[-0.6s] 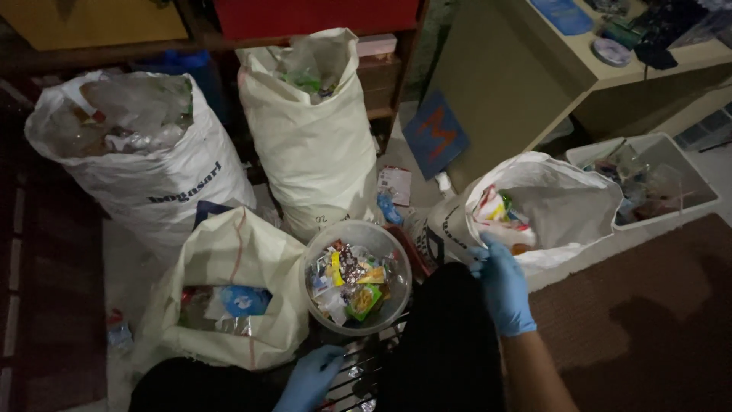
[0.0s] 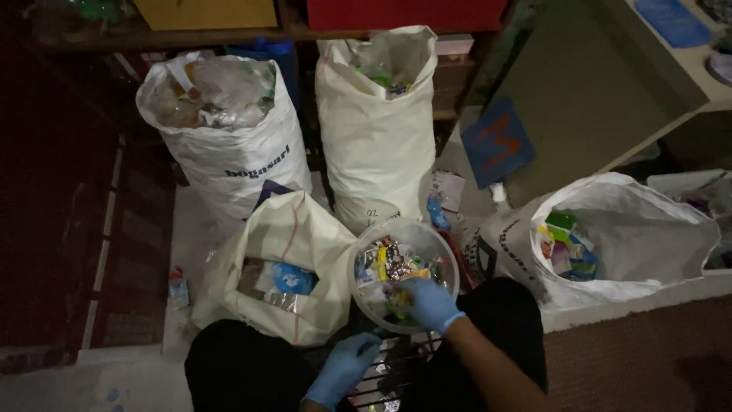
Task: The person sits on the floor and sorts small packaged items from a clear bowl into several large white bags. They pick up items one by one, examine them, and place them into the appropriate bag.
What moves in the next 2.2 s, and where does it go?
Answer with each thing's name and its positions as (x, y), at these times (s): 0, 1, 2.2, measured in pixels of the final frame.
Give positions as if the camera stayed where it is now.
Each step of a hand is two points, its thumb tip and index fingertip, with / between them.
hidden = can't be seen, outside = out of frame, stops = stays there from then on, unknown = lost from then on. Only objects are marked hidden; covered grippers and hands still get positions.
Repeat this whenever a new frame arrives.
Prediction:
green snack wrapper: (399, 300) (368, 316) (373, 332)
left hand: (377, 348)/(381, 346) (371, 330)/(367, 322) (364, 327)/(364, 321)
right hand: (408, 304)/(398, 288) (378, 329)/(378, 334) (389, 326)/(381, 321)

